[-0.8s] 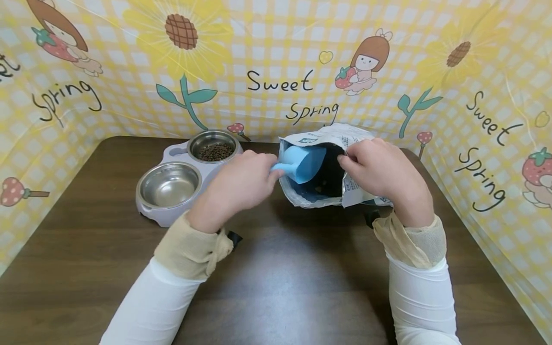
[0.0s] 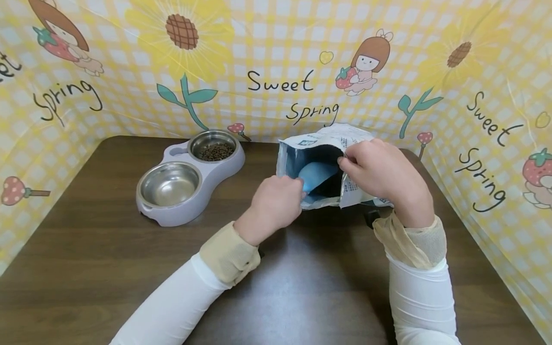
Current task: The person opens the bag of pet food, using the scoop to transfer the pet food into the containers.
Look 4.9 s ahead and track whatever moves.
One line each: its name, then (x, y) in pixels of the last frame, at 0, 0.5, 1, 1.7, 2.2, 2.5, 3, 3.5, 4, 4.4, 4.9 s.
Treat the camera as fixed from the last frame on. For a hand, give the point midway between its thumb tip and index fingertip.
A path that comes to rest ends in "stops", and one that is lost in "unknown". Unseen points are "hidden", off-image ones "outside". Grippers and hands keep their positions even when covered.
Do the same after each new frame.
blue plastic scoop: (315, 176) (314, 182) (316, 182) (312, 178) (310, 177) (308, 176) (305, 173) (303, 172) (295, 169) (276, 166) (223, 157)
left hand: (291, 194) (283, 191) (284, 188) (277, 182) (274, 180) (271, 179) (266, 176) (260, 174) (247, 170) (222, 168) (162, 164)

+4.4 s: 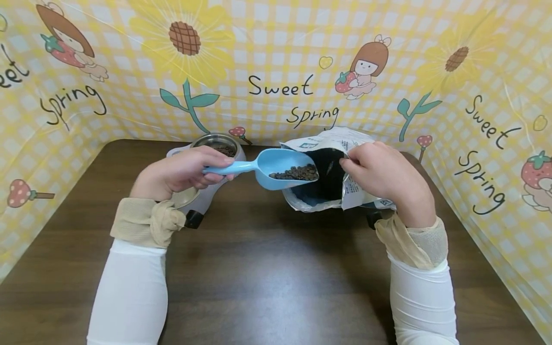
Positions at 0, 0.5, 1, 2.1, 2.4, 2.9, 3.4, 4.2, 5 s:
blue plastic scoop: (276, 169) (224, 159) (151, 161) (139, 175) (146, 176) (148, 176) (150, 178) (145, 178) (143, 172)
left hand: (223, 170) (164, 166) (94, 175) (83, 181) (92, 181) (98, 183) stops

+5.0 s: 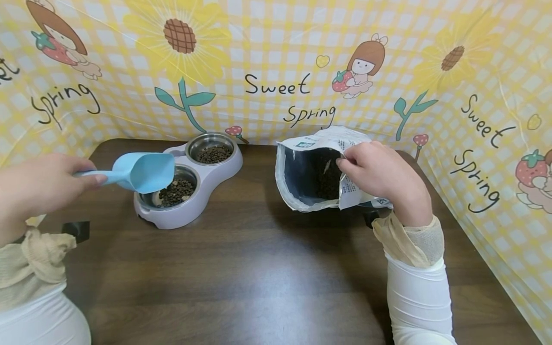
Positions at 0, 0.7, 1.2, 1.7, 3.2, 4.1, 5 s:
blue plastic scoop: (138, 172) (147, 163) (201, 160) (282, 178) (312, 172) (313, 183) (313, 183)
left hand: (95, 181) (105, 175) (142, 173) (228, 186) (291, 191) (290, 192) (285, 194)

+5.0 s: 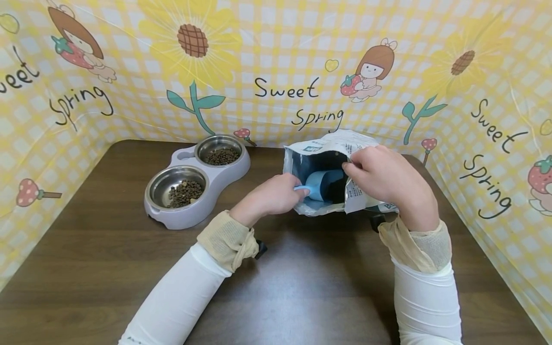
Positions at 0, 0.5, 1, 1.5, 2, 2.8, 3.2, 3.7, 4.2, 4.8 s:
blue plastic scoop: (321, 186) (319, 185) (315, 182) (314, 179) (310, 177) (309, 178) (300, 175) (294, 174) (272, 169) (220, 153)
left hand: (294, 196) (290, 194) (284, 186) (277, 182) (272, 181) (268, 181) (255, 179) (245, 177) (218, 171) (167, 162)

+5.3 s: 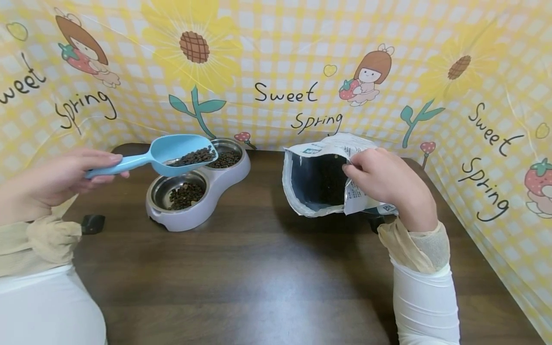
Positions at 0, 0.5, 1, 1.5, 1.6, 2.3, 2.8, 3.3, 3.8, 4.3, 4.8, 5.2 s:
blue plastic scoop: (172, 156) (153, 169) (155, 175) (156, 175) (156, 175) (150, 181) (145, 181) (148, 170) (149, 170) (158, 154) (210, 136) (255, 159)
left hand: (118, 167) (101, 177) (109, 182) (112, 186) (114, 186) (114, 188) (108, 187) (106, 179) (108, 180) (119, 165) (172, 157) (226, 178)

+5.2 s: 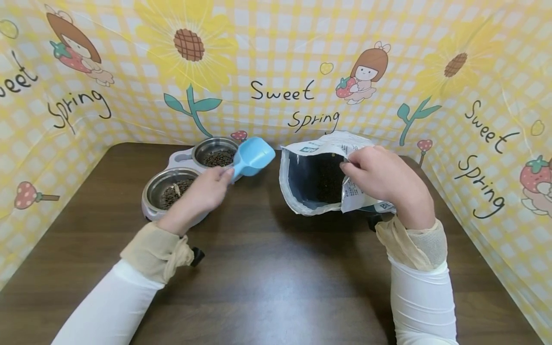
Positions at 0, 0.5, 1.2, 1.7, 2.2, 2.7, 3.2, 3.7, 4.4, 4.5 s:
blue plastic scoop: (251, 158) (256, 169) stops
teal and white pet food bag: (331, 173) (332, 174) (331, 174) (331, 174) (332, 174) (334, 173) (341, 160) (349, 158) (363, 154) (365, 155)
left hand: (223, 177) (231, 187) (227, 197) (226, 201) (263, 194) (281, 196) (290, 166) (302, 127) (332, 136) (332, 136)
right hand: (342, 172) (343, 172) (342, 172) (341, 173) (342, 172) (346, 165) (362, 137) (381, 120) (391, 129) (387, 137)

